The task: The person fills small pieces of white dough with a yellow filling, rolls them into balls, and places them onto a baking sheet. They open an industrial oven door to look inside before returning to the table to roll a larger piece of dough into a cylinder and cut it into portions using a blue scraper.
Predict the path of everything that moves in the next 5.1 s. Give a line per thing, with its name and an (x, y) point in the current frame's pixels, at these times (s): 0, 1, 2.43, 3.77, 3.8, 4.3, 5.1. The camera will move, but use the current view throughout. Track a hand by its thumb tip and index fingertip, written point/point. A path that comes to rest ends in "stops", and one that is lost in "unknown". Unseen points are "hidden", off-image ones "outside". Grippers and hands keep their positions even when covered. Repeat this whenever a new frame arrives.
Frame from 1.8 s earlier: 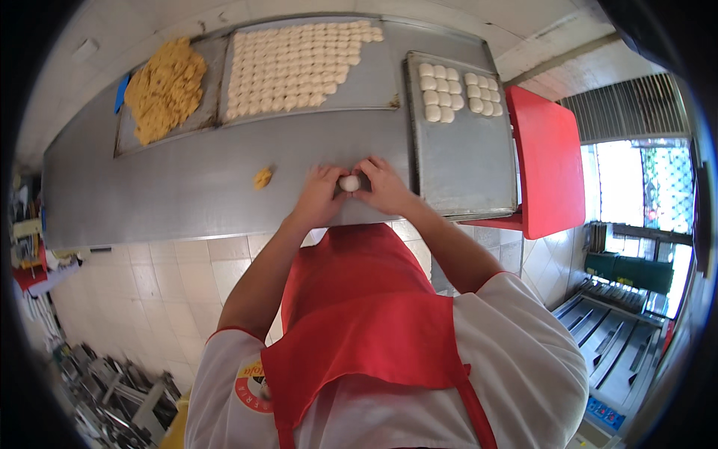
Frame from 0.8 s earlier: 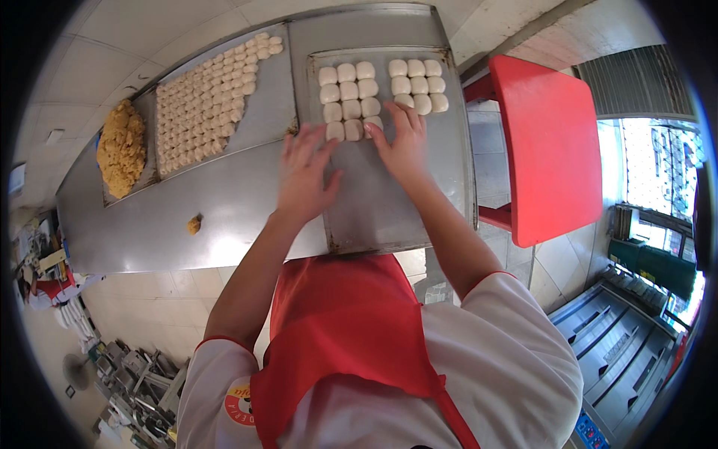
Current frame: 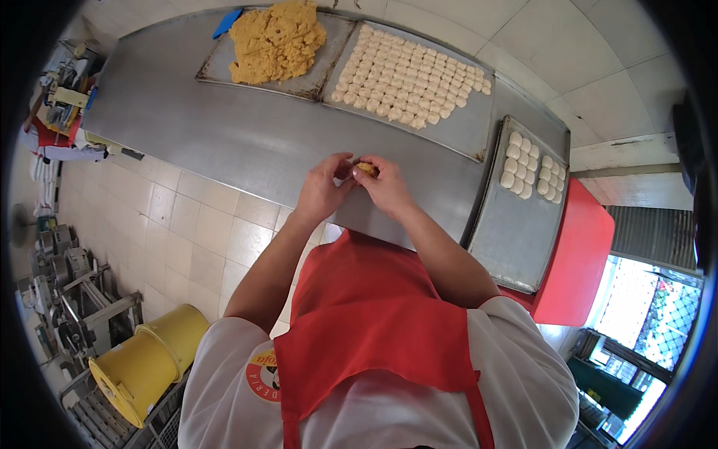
white dough ball: hidden (469, 81) (425, 214) (431, 198) (430, 197) (424, 197) (428, 202)
small lump of yellow filling: (365, 167) (395, 181) (412, 206) hidden hidden hidden hidden
left hand: (353, 179)/(350, 159) (403, 181)/(408, 182) (404, 210)/(419, 192) (396, 192)/(408, 175) (394, 195)/(408, 174) (397, 200)/(412, 172) (408, 208)/(415, 190)
right hand: (353, 169)/(353, 164) (453, 111)/(456, 100) (419, 210)/(430, 195) (411, 195)/(414, 182) (409, 195)/(412, 181) (420, 200)/(419, 184) (417, 209)/(425, 190)

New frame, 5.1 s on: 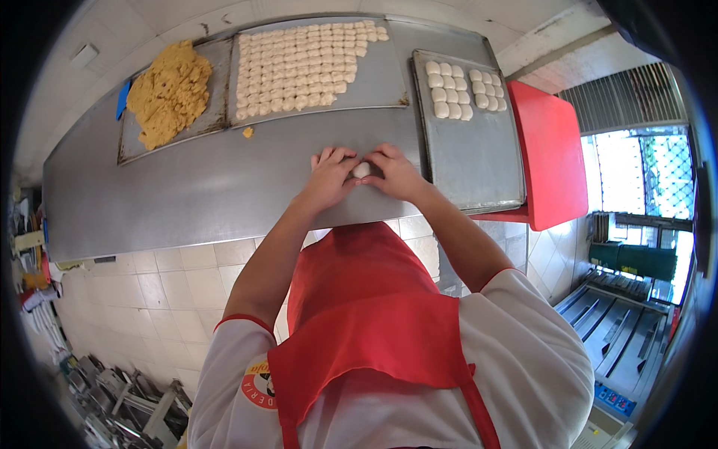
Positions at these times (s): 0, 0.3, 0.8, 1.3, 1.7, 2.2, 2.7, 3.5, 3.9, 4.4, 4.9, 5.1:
white dough ball: (361, 169) (409, 157) (474, 115) (477, 114) (480, 113) stops
blue scraper: (122, 98) (122, 98) (122, 98) (122, 98) (122, 98) (122, 98) (122, 98) (128, 99) (121, 114) (147, 132) (169, 124) (173, 131)
large portion of yellow filling: hidden hidden hidden hidden hidden hidden hidden hidden hidden (159, 137) (173, 142) (173, 148)
scrap of yellow filling: (248, 132) (248, 132) (248, 132) (248, 132) (248, 132) (244, 129) (165, 123) hidden hidden hidden hidden hidden
left hand: (357, 182)/(356, 163) (410, 169)/(404, 151) (471, 126)/(457, 105) (449, 135)/(438, 107) (331, 218)/(304, 198) (241, 255)/(233, 242) (184, 253)/(183, 245) (129, 102)/(126, 109) (145, 134)/(145, 133) (167, 136)/(154, 142) (184, 146)/(166, 143) (181, 146)/(156, 144)
right hand: (366, 179)/(365, 157) (409, 162)/(418, 149) (473, 114)/(477, 113) (468, 119)/(479, 98) (446, 124)/(454, 100) (250, 136)/(245, 130) (171, 126)/(172, 120) (157, 167)/(157, 162) (124, 115)/(134, 104) (148, 132)/(154, 126) (167, 122)/(174, 117) (172, 134)/(179, 128)

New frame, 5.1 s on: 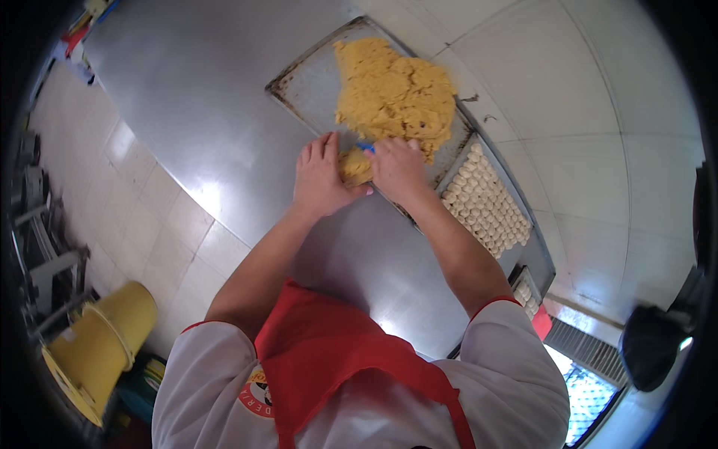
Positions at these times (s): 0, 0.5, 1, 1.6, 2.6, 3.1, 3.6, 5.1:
blue scraper: (367, 147) (354, 99) (292, 129) stops
large portion of yellow filling: (355, 167) (351, 212) (338, 232) (339, 249) (371, 253) (358, 286) (377, 272) (387, 273)
left hand: (364, 178)/(340, 136) (354, 235)/(359, 183) (327, 239)/(342, 206) (335, 241)/(347, 220) (362, 251)/(367, 228) (340, 291)/(353, 268) (359, 262)/(380, 236) (386, 244)/(401, 217)
right hand: (369, 156)/(377, 157) (370, 171)/(403, 130) (322, 238)/(345, 210) (318, 250)/(349, 225) (346, 257)/(373, 234) (339, 295)/(359, 278) (374, 260)/(405, 242) (400, 246)/(429, 237)

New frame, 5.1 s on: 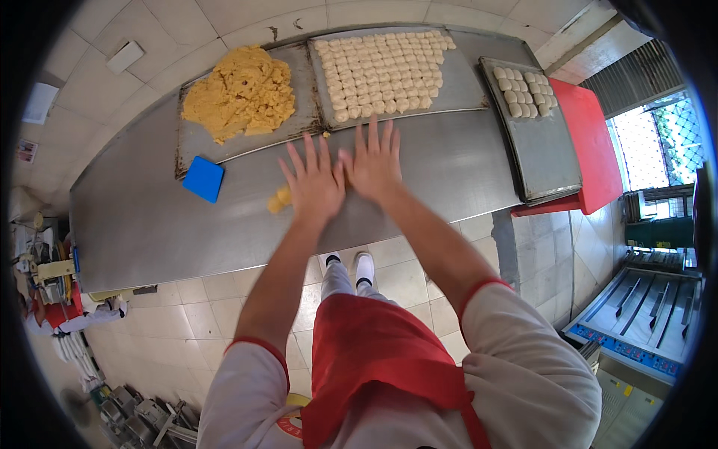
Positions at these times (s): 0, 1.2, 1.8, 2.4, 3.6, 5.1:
large portion of yellow filling: (340, 180) (336, 209) (372, 205) (367, 196) stops
left hand: (335, 167)/(320, 139) (337, 241)/(322, 204) (353, 222)/(335, 190) (338, 226)/(321, 193) (446, 87)/(444, 66) (451, 161)/(456, 159)
right hand: (344, 155)/(359, 127) (354, 234)/(351, 197) (389, 219)/(396, 184) (414, 206)/(409, 173) (463, 77)/(449, 36) (465, 164)/(465, 151)

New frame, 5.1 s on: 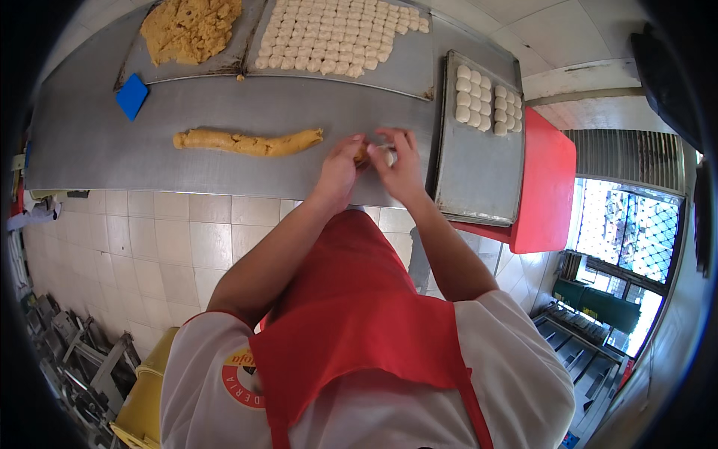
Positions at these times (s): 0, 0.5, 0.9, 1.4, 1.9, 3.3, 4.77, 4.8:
white dough ball: (387, 156) (383, 163) (380, 165) (381, 172) (369, 155) (388, 170) (512, 134) (512, 134)
small lump of yellow filling: (360, 156) (375, 166) (373, 166) (380, 172) hidden hidden hidden hidden
left hand: (356, 139)/(368, 140) (371, 172)/(378, 149) (369, 174)/(374, 157) (375, 165)/(377, 155) (358, 160)/(367, 146) (381, 179)/(385, 160) (389, 129)/(392, 103) (362, 125)/(362, 100)
right hand: (376, 149)/(381, 135) (380, 170)/(391, 151) (372, 172)/(379, 158) (380, 186)/(383, 160) (371, 162)/(373, 148) (387, 180)/(395, 160) (502, 139)/(508, 133) (500, 136)/(506, 130)

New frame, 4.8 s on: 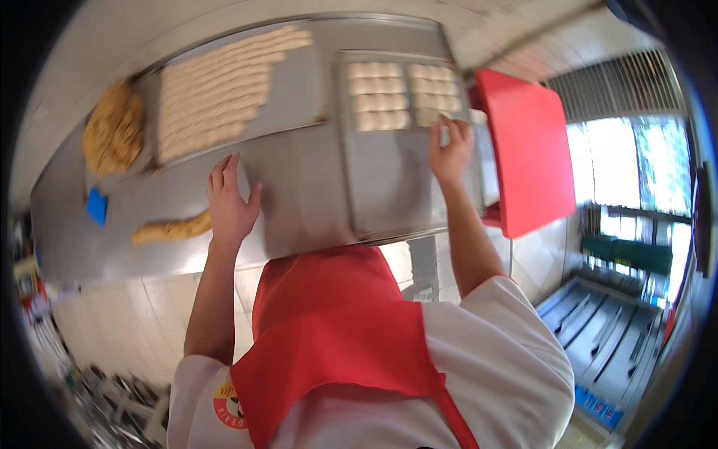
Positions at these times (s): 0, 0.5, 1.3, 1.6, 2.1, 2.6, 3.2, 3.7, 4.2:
white dough ball: hidden (243, 125) (240, 127) (260, 168) (278, 213) (289, 219) (271, 207) (279, 207) (278, 203)
small lump of yellow filling: hidden (233, 199) (215, 194) (212, 211) (249, 213) (284, 215) (273, 208) (281, 208) hidden
left hand: (257, 181)/(246, 159) (229, 215)/(221, 198) (223, 192)/(224, 181) (200, 203)/(213, 196) (244, 206)/(254, 203) (278, 224)/(280, 201) (269, 216)/(272, 197) (276, 201)/(281, 191) (274, 216)/(273, 185)
right hand: (428, 127)/(435, 117) (226, 208)/(230, 192) (240, 138)/(240, 127) (257, 170)/(263, 163) (270, 190)/(265, 176) (290, 223)/(293, 204) (273, 215)/(274, 201) (285, 215)/(274, 197) (285, 209)/(280, 188)

